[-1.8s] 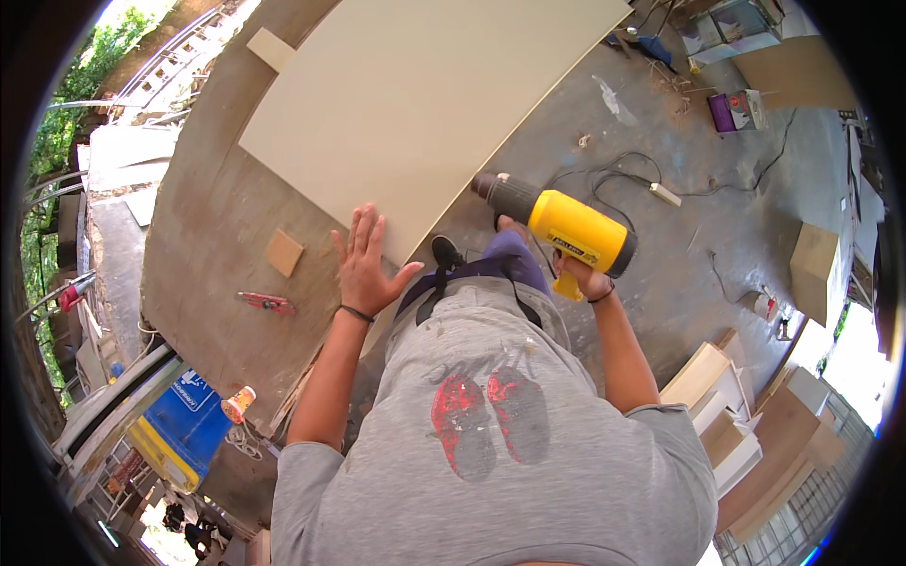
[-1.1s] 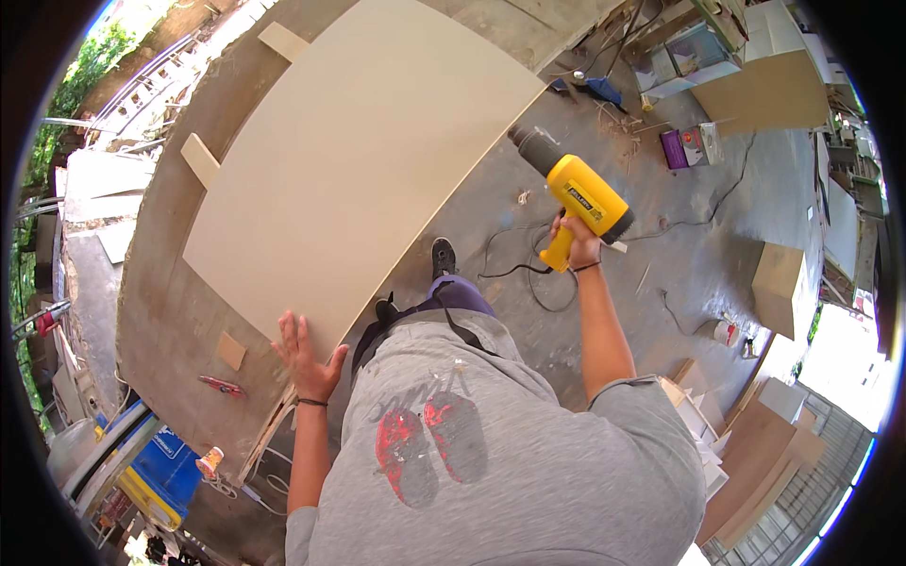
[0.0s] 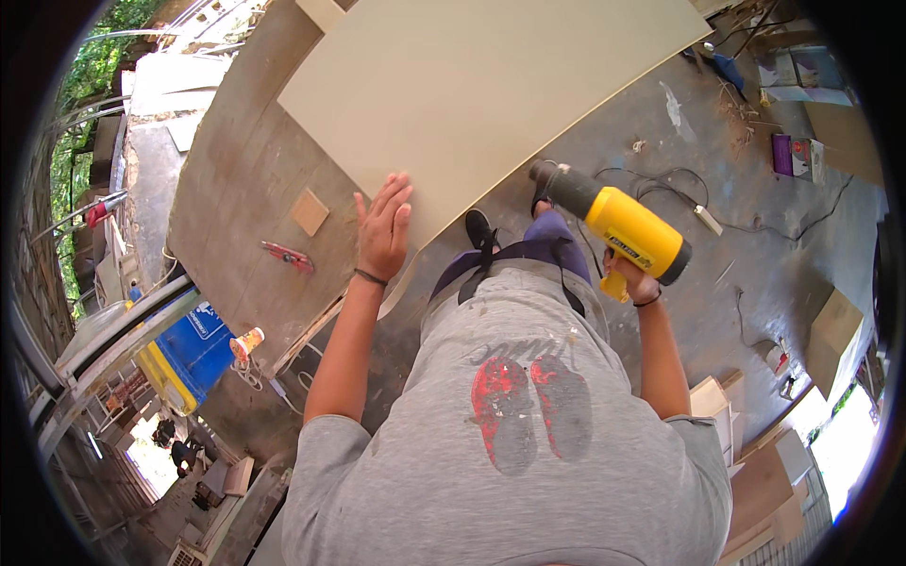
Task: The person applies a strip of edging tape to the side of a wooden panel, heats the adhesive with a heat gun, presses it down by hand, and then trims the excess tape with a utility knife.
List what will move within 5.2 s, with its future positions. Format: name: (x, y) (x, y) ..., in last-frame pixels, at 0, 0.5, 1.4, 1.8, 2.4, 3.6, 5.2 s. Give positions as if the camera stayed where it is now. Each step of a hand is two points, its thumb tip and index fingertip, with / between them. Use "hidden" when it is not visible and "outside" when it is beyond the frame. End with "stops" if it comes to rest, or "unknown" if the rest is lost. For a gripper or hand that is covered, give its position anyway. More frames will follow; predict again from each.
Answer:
yellow heat gun: (627, 228) (530, 278) (751, 39) outside outside stops
small square wooden block: (309, 212) (309, 212) (309, 212) (309, 212) (300, 207) (426, 245) (498, 189)
left hand: (405, 206)/(413, 189) (387, 204)/(385, 179) (431, 220)/(399, 199) (375, 248)/(341, 242) (324, 202)/(296, 206) (461, 150)/(462, 83) (462, 139)/(473, 72)
right hand: (611, 264)/(610, 242) (536, 302)/(531, 265) (729, 69)/(732, 60) outside (743, 38)/(762, 39) (444, 254)/(461, 235) (496, 184)/(506, 180)

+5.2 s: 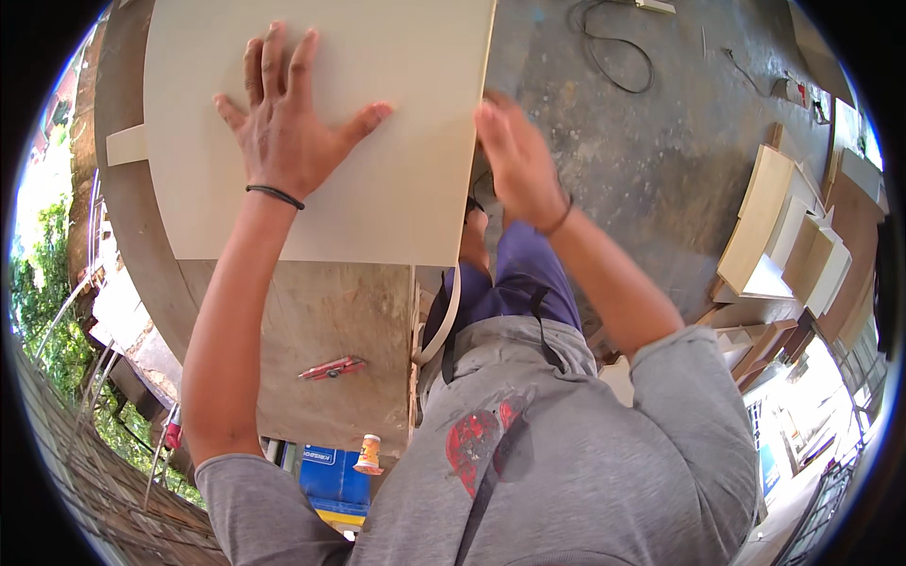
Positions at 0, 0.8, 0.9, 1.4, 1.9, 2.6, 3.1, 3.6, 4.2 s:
small square wooden block: (483, 120) (467, 191) (465, 199) (498, 28) outside (490, 56) outside hidden hidden
left hand: (380, 105)/(317, 30) (374, 53)/outside (390, 9)/outside (422, 27)/outside (423, 36)/outside outside outside outside unknown
right hand: (468, 118)/(471, 104) (448, 196)/(444, 180) (450, 206)/(447, 182) (488, 29)/(479, 44) outside (461, 67)/(462, 66) outside unknown

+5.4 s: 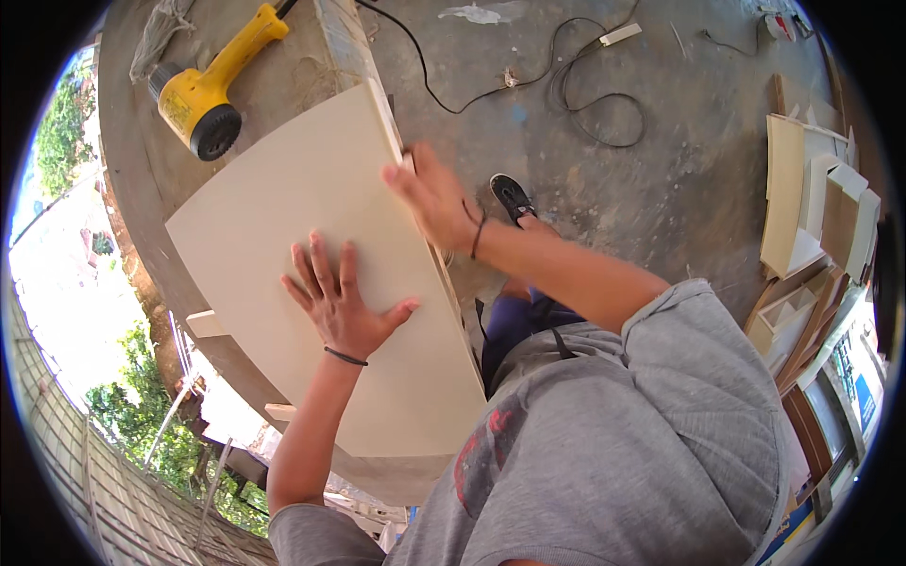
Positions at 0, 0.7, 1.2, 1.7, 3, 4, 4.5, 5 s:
small square wooden block: (409, 170) (476, 331) (528, 266) (434, 378) (404, 397) stops
red utility knife: (455, 475) (455, 475) (455, 475) (440, 480) (522, 84) (414, 59) (404, 47) (438, 55)
left hand: (416, 301)/(347, 240) (385, 284)/(331, 245) (498, 351)/(453, 338) (459, 438)/(443, 454) (447, 241)/(378, 208) (474, 340)/(469, 313) (476, 348)/(480, 317) (357, 311)/(342, 315)
right hand: (383, 172)/(405, 168) (460, 353)/(467, 301) (508, 299)/(513, 242) (439, 402)/(412, 363) (519, 83)/(499, 61) (477, 66)/(420, 39) (488, 61)/(424, 32) (502, 78)/(459, 45)

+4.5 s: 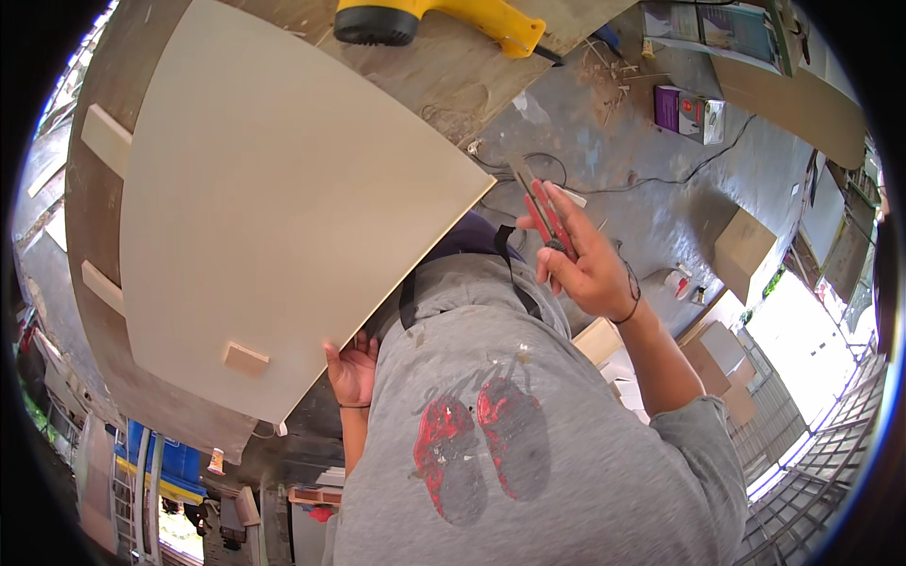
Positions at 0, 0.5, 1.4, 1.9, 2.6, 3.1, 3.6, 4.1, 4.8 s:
red utility knife: (546, 219) (542, 232) (529, 240) (521, 236) (518, 236) (511, 229) (515, 234) (520, 213) (533, 244)
left hand: (321, 347)/(336, 324) (283, 279)/(258, 264) (244, 231)/(192, 215) (240, 236)/(189, 218) (241, 240)/(187, 222) (240, 240)/(186, 222) (235, 239)/(184, 222) (236, 240)/(184, 224) (242, 236)/(190, 217)
right hand: (547, 255)/(544, 185) (540, 268)/(543, 216) (535, 283)/(540, 230) (527, 275)/(534, 230) (528, 277)/(532, 233) (521, 269)/(523, 224) (522, 276)/(526, 230) (517, 254)/(522, 217) (535, 283)/(541, 234)

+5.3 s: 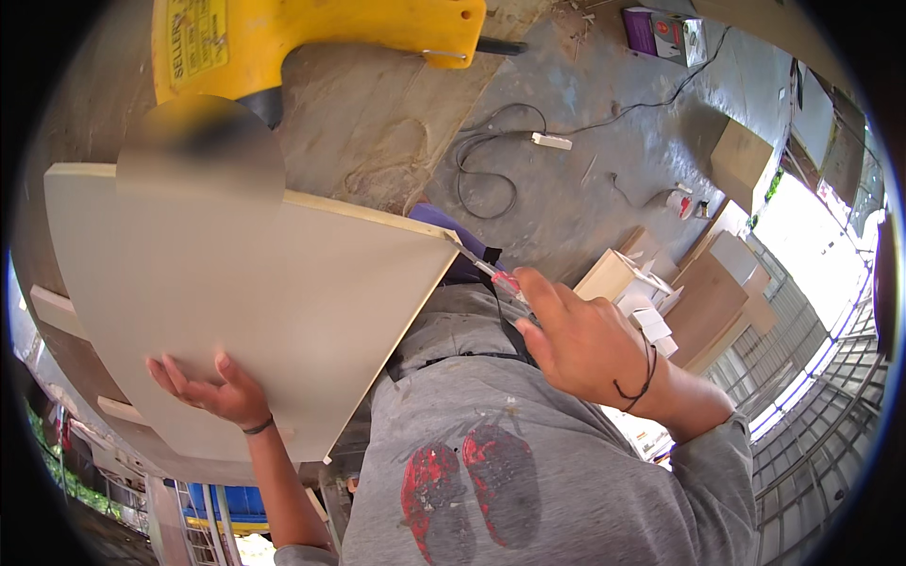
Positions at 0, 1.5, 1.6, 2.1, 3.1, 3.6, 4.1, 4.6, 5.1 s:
red utility knife: (507, 283) (500, 274) (494, 267) (493, 268) (498, 272) (485, 259) (493, 264) (582, 125) outside
right hand: (526, 332)/(526, 275) (512, 326)/(508, 277) (510, 323)/(504, 271) (504, 319)/(502, 270) (503, 315)/(499, 267) (493, 303)/(489, 255) (496, 300)/(493, 255) (532, 136)/(549, 81) outside

